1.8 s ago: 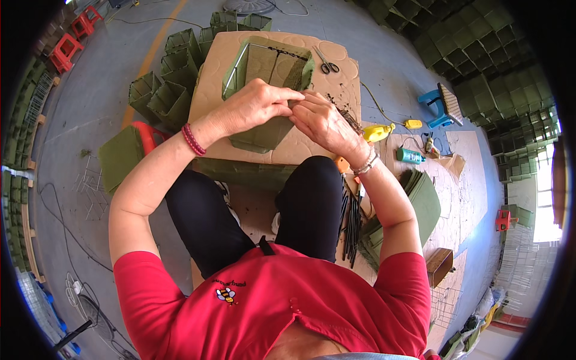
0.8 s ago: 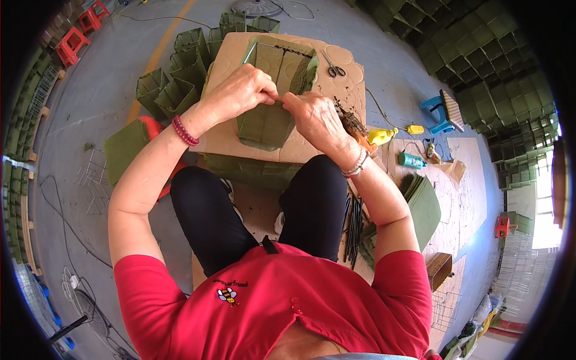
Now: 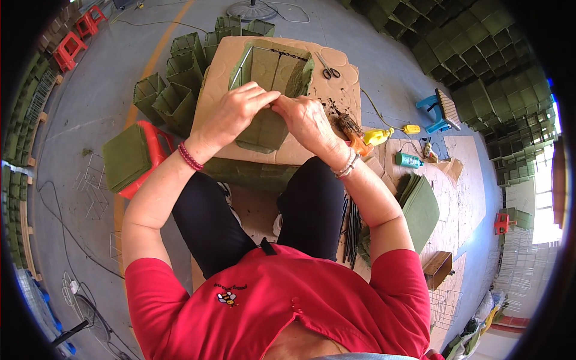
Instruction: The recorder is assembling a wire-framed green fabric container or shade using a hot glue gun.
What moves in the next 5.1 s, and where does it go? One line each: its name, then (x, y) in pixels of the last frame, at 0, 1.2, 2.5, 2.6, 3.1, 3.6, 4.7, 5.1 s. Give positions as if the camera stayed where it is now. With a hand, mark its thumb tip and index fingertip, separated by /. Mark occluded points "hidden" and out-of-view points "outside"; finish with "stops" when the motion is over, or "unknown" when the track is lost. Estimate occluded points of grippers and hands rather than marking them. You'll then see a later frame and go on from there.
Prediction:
green fabric-covered wire basket: (270, 88) (273, 88) (272, 86) (268, 85) (280, 85) (285, 93) (273, 93) (271, 92)
left hand: (262, 106)/(275, 92) (272, 112)/(289, 97) (270, 98)/(286, 80) (260, 99)/(277, 83) (266, 119)/(283, 91) (258, 113)/(275, 97) (253, 109)/(273, 82) (266, 117)/(286, 90)
right hand: (277, 108)/(282, 109) (294, 117)/(297, 111) (289, 112)/(291, 99) (282, 113)/(284, 103) (273, 122)/(277, 114) (337, 53)/(328, 46) (328, 74)/(324, 65) (306, 87)/(304, 69)

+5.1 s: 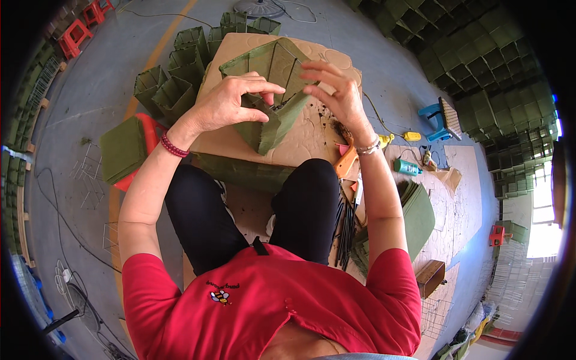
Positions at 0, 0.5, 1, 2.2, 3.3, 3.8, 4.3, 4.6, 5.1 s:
left hand: (263, 117)/(285, 92) (264, 116)/(281, 94) (265, 115)/(288, 90) (265, 106)/(279, 80) (261, 97)/(272, 80) (249, 121)/(255, 114) (254, 121)/(264, 105) (261, 119)/(269, 97) (266, 120)/(273, 90)
right hand: (306, 89)/(305, 70) (297, 78)/(296, 64) (275, 109)/(275, 100) (300, 64)/(304, 62) (275, 119)/(270, 107) (280, 120)/(271, 105) (278, 117)/(270, 107) (274, 115)/(272, 110) (274, 110)/(271, 109)

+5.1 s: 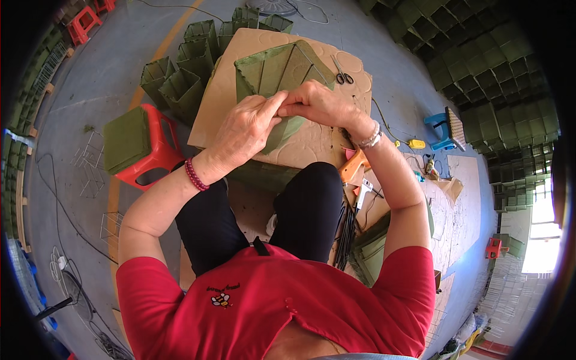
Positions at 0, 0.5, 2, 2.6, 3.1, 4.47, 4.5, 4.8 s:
left hand: (275, 120)/(285, 90) (275, 119)/(282, 93) (281, 115)/(291, 98) (284, 108)/(289, 91) (269, 125)/(285, 107) (258, 122)/(270, 111) (258, 122)/(269, 112) (259, 125)/(263, 114)
right hand: (283, 110)/(281, 109) (305, 114)/(298, 103) (311, 110)/(305, 101) (287, 122)/(288, 108) (287, 120)/(288, 110) (282, 129)/(280, 120) (281, 129)/(280, 121) (277, 131)/(278, 122)

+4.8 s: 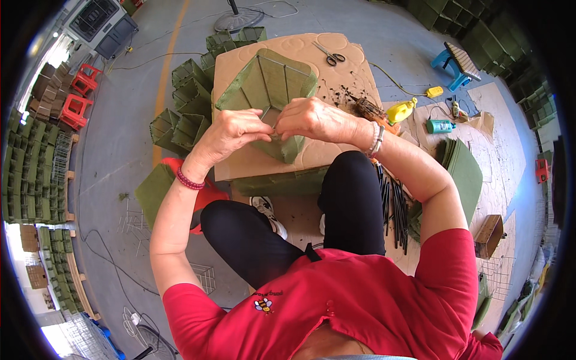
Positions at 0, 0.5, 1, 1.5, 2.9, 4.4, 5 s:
left hand: (268, 143)/(268, 131) (277, 138)/(279, 112) (256, 131)/(262, 99) (223, 86)/(226, 72) (226, 89)/(215, 95) (221, 97)/(213, 95) (247, 131)/(245, 124)

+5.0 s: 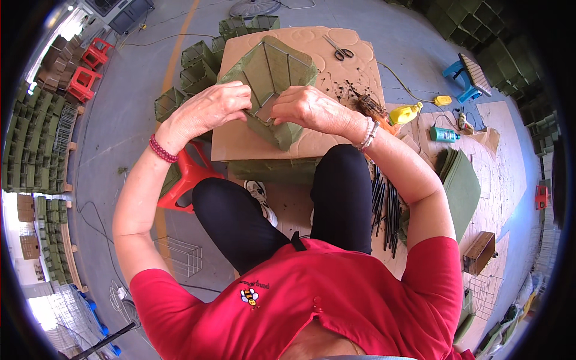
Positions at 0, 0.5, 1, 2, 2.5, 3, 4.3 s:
green fabric-covered wire basket: (272, 90) (257, 120) (252, 131) (275, 120) (273, 119) (289, 111) (291, 87)
left hand: (242, 114)/(241, 107) (225, 160)/(231, 152) (213, 172)/(216, 157) (267, 177)/(268, 168) (269, 179)/(270, 169) (249, 150)/(248, 147) (270, 61)/(271, 53)
right hand: (280, 124)/(282, 116) (281, 179)/(275, 169) (277, 192)/(272, 181) (286, 180)/(281, 163) (293, 177)/(285, 162) (301, 72)/(309, 61) (309, 52)/(314, 51)

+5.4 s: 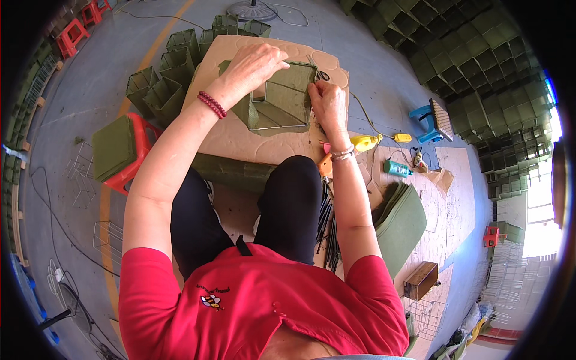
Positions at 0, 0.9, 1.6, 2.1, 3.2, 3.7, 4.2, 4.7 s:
green fabric-covered wire basket: (270, 97) (278, 100) (261, 97) (257, 95) (241, 113) (240, 120) (234, 121) (230, 122)
orange hot glue gun: (328, 160) (328, 160) (328, 160) (342, 142) (294, 164) (274, 196) (242, 240) (233, 248)
left hand: (286, 64)/(282, 57) (288, 75)/(288, 67) (295, 77)/(296, 71) (269, 67)/(272, 62) (220, 103)/(222, 90) (212, 103)/(210, 86) (200, 101)/(193, 84) (196, 100)/(187, 83)
right hand: (309, 86)/(312, 91) (321, 87)/(320, 99) (334, 134)/(343, 139) (334, 151)/(342, 155) (291, 192)/(285, 170) (271, 209)/(263, 193) (256, 236)/(258, 209) (257, 243)/(255, 213)

